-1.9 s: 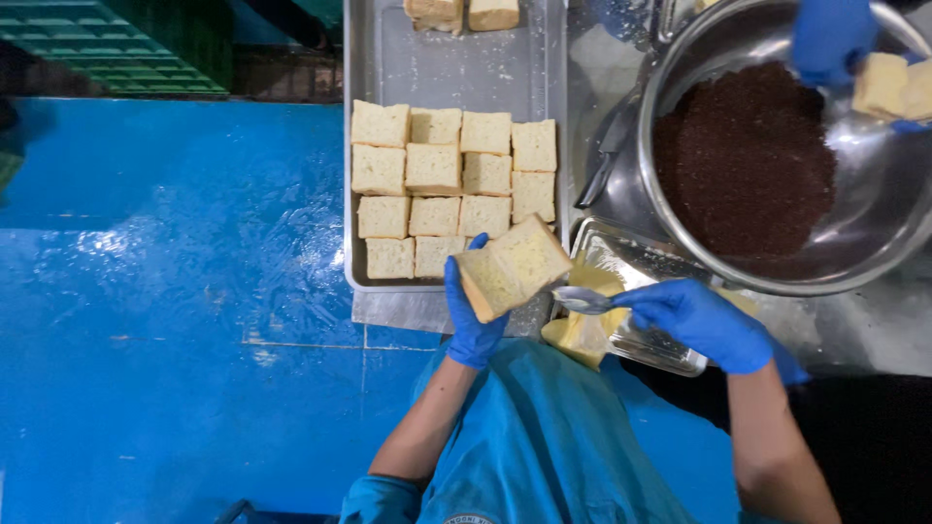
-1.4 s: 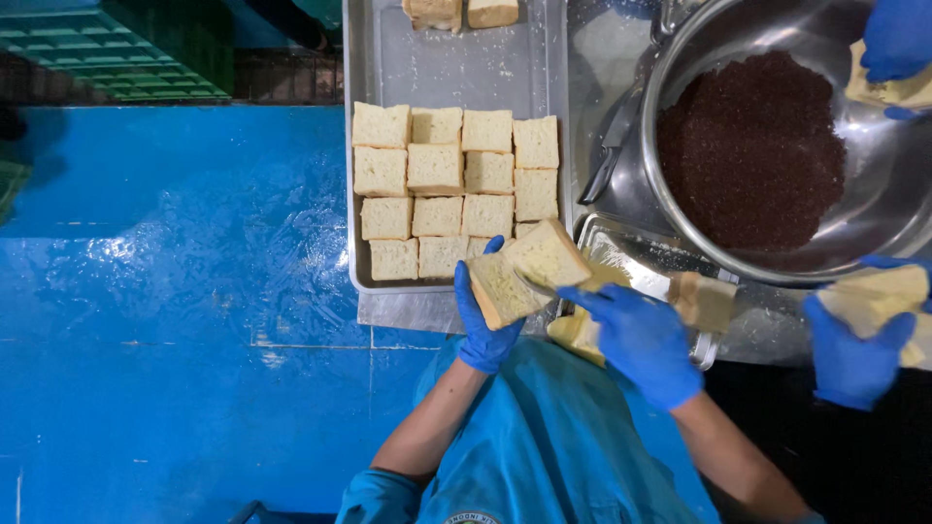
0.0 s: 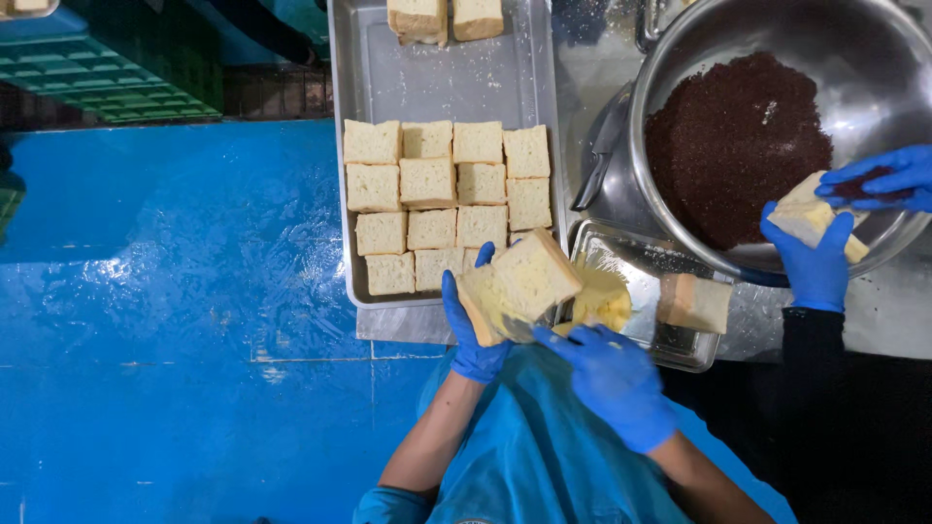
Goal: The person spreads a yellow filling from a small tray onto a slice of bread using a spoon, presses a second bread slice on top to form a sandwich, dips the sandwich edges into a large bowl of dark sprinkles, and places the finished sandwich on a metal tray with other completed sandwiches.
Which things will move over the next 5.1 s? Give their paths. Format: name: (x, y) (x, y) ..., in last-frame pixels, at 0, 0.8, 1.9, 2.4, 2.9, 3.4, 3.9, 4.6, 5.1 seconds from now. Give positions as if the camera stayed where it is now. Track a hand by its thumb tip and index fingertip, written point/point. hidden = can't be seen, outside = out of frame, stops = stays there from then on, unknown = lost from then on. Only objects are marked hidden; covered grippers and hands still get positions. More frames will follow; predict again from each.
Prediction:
metal spoon: (521, 329) (638, 304) (712, 392) (722, 365) (608, 337) (609, 277) (613, 270) (628, 271) (611, 270)
stack of white bread slices: (517, 285) (586, 310) (731, 310) stops
stack of white bread slices: (427, 182) (427, 182) (427, 182) (453, 195) (406, 238) (560, 327) (563, 327) (499, 307) (495, 297)
left hand: (445, 272)/(492, 242) (582, 313)/(565, 260) (746, 301)/(707, 266) (479, 199)/(429, 166) (423, 248)/(384, 224) (564, 353)/(524, 277) (549, 333)/(556, 286) (473, 312)/(472, 283) (466, 308)/(470, 273)
right hand: (588, 350)/(548, 327) (615, 341)/(616, 321) (699, 419)/(704, 409) (696, 388)/(696, 367) (614, 355)/(616, 336) (558, 335)/(578, 301) (590, 325)/(588, 300) (665, 292)/(642, 276) (631, 275)/(625, 273)

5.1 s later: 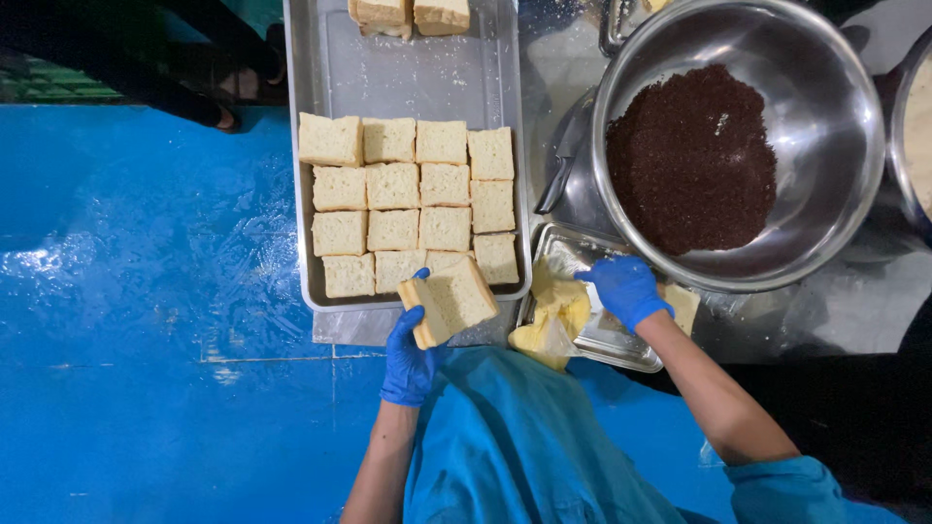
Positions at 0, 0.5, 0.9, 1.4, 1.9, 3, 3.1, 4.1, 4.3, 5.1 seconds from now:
metal spoon: (565, 272) (553, 272) (557, 285) (556, 316) (509, 318) (573, 291) (559, 295) (480, 300) (474, 357) (488, 374)
stack of white bread slices: (449, 301) (449, 302) (449, 307) (465, 313) (487, 326) (459, 318) (458, 318) (471, 304) (448, 299) (451, 309)
left hand: (419, 312)/(425, 277) (420, 313)/(426, 278) (417, 318)/(425, 282) (435, 320)/(438, 280) (465, 333)/(464, 290) (421, 323)/(428, 278) (418, 323)/(425, 277) (431, 305)/(446, 273) (393, 311)/(419, 274) (386, 314)/(424, 281)
right hand: (583, 278)/(578, 276) (584, 284)/(572, 278) (593, 296)/(571, 289) (600, 335)/(571, 319) (561, 357)/(515, 325) (610, 304)/(593, 288) (603, 304)/(585, 291) (548, 341)/(523, 316) (530, 359)/(489, 346) (554, 386)/(514, 370)

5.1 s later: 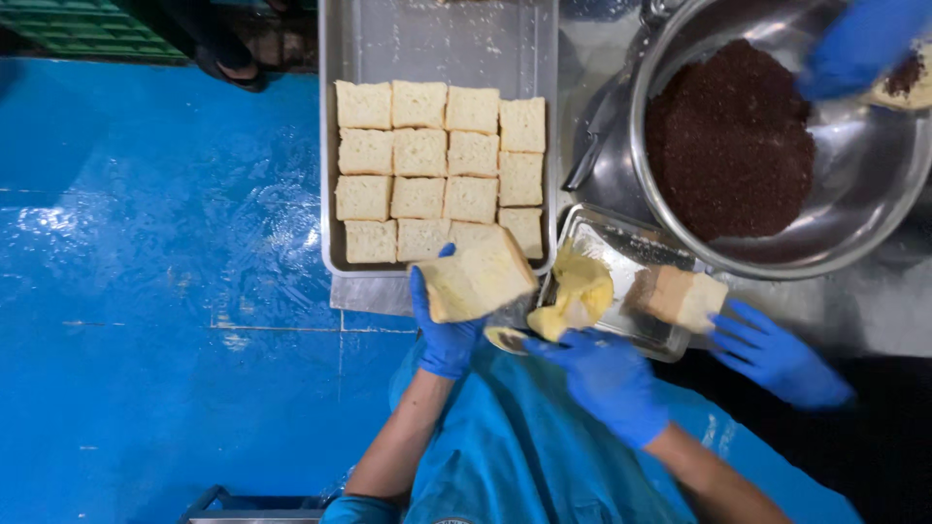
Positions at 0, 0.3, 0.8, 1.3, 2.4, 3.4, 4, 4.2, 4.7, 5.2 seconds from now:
metal spoon: (510, 341) (597, 258) (580, 267) (584, 281) (490, 323) (505, 271) (526, 315) (552, 313) (545, 301) (577, 283)
stack of white bread slices: (475, 275) (463, 270) (470, 268) (479, 266) (483, 279) (497, 277) (512, 297) (512, 293) (495, 284) (533, 285)
left hand: (411, 274)/(449, 245) (399, 267)/(440, 240) (404, 269)/(446, 240) (412, 260)/(453, 236) (414, 279)/(458, 247) (434, 271)/(465, 251) (459, 272)/(487, 264) (459, 271)/(487, 263) (436, 261)/(474, 251) (553, 285)/(539, 235)
right hand: (576, 355)/(536, 338) (632, 289)/(615, 270) (615, 278)/(592, 276) (634, 285)/(604, 278) (532, 336)/(495, 315) (558, 318)/(526, 286) (568, 336)/(534, 309) (587, 335)/(565, 312) (584, 321)/(566, 307) (556, 322)/(564, 308)

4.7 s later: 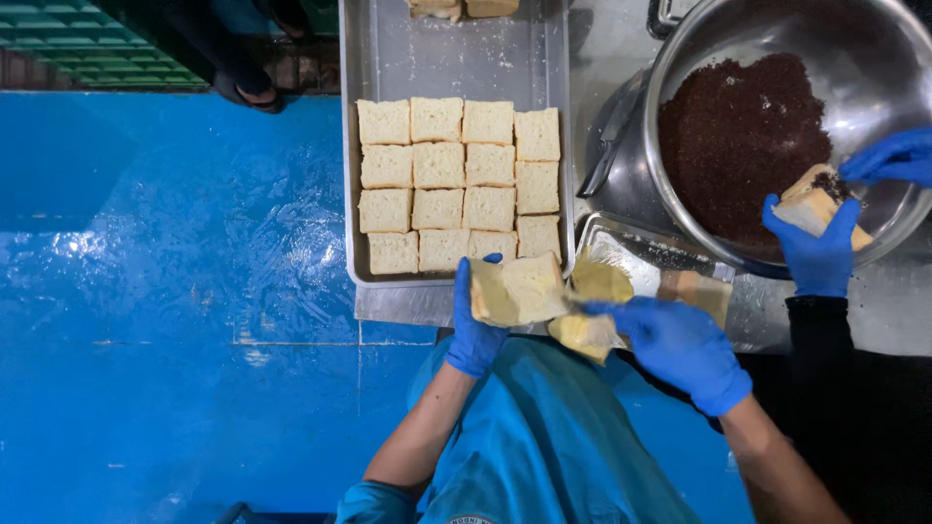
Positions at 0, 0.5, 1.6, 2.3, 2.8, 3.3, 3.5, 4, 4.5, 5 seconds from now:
metal spoon: (571, 301) (599, 286) (788, 352) (696, 344) (654, 296) (595, 235) (609, 247) (627, 264) (641, 277) (641, 254)
stack of white bread slices: (517, 290) (561, 289) (726, 304) stops
stack of white bread slices: (383, 121) (383, 121) (383, 121) (389, 108) (374, 98) (553, 269) (561, 281) (571, 301) (491, 297) (512, 290)
left hand: (462, 266)/(498, 256) (577, 286)/(562, 238) (619, 272)/(625, 228) (388, 128)/(407, 72) (382, 114)/(353, 65) (532, 253)/(537, 228) (572, 278)/(562, 233) (568, 302)/(578, 262) (482, 292)/(485, 279) (502, 286)/(499, 261)
right hand: (611, 320)/(591, 307) (581, 324)/(587, 311) (750, 358)/(747, 343) (672, 333)/(670, 320) (623, 301)/(619, 285) (585, 273)/(577, 254) (578, 304)/(589, 272) (623, 316)/(602, 295) (663, 310)/(648, 286) (669, 289)/(646, 283)

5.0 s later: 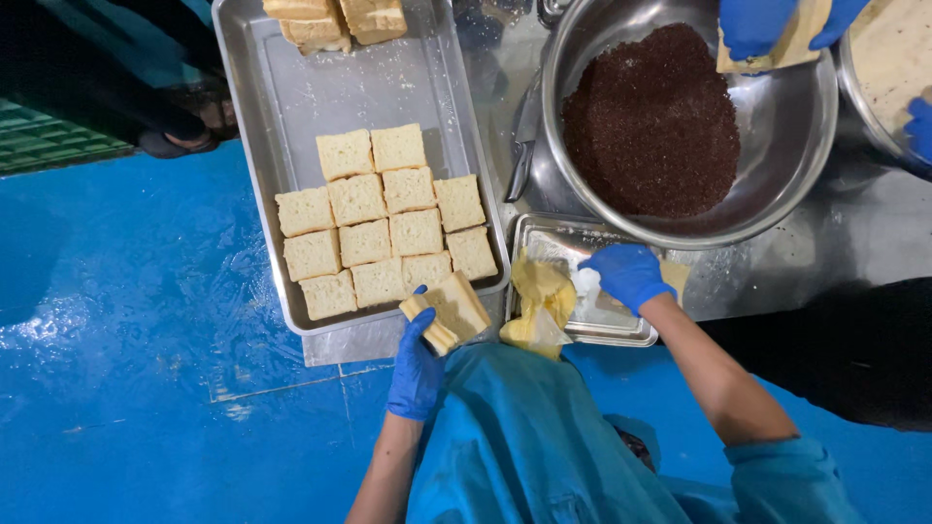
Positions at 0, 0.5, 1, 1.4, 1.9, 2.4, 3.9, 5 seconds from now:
metal spoon: (568, 250) (540, 311) (507, 308) (514, 323) (549, 268) (541, 295) (560, 237) (473, 261)
stack of white bread slices: (446, 313) (453, 299) (492, 296) (491, 306) (467, 299) (451, 283) (448, 272) (468, 264)
left hand: (428, 316)/(426, 290) (435, 304)/(426, 272) (482, 303)/(467, 265) (478, 308)/(470, 276) (442, 303)/(443, 271) (427, 288)/(429, 258) (420, 281)/(421, 249) (433, 268)/(441, 247)
right hand: (598, 279)/(577, 277) (588, 305)/(566, 308) (572, 329)/(540, 303) (575, 341)/(546, 317) (579, 273)/(568, 268) (582, 302)/(560, 295) (601, 265)/(580, 250) (528, 297)/(502, 276)

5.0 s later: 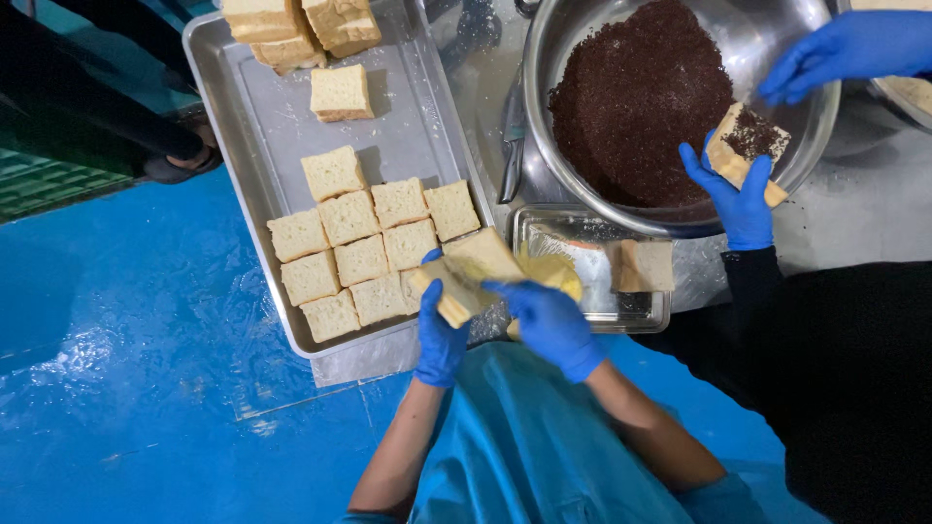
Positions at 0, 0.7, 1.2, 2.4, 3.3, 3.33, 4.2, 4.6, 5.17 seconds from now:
metal spoon: (469, 274) (489, 328) (546, 268) (463, 282) (484, 294) (485, 313) (670, 290) (668, 294) (665, 299)
stack of white bread slices: (466, 275) (448, 273) (436, 271) (452, 277) (472, 287) (473, 287) (632, 294) (676, 267) (674, 263)
left hand: (432, 282)/(439, 258) (390, 283)/(417, 250) (372, 282)/(406, 250) (389, 287)/(420, 250) (411, 297)/(434, 266) (412, 298)/(436, 266) (632, 288)/(613, 248) (674, 274)/(642, 227) (377, 151)/(294, 124)
right hand: (528, 305)/(500, 286) (560, 331)/(525, 321) (583, 269)/(561, 265) (522, 327)/(485, 300) (522, 343)/(509, 312) (527, 342)/(505, 314) (635, 315)/(655, 302) (690, 282)/(700, 273) (672, 318)/(668, 302)

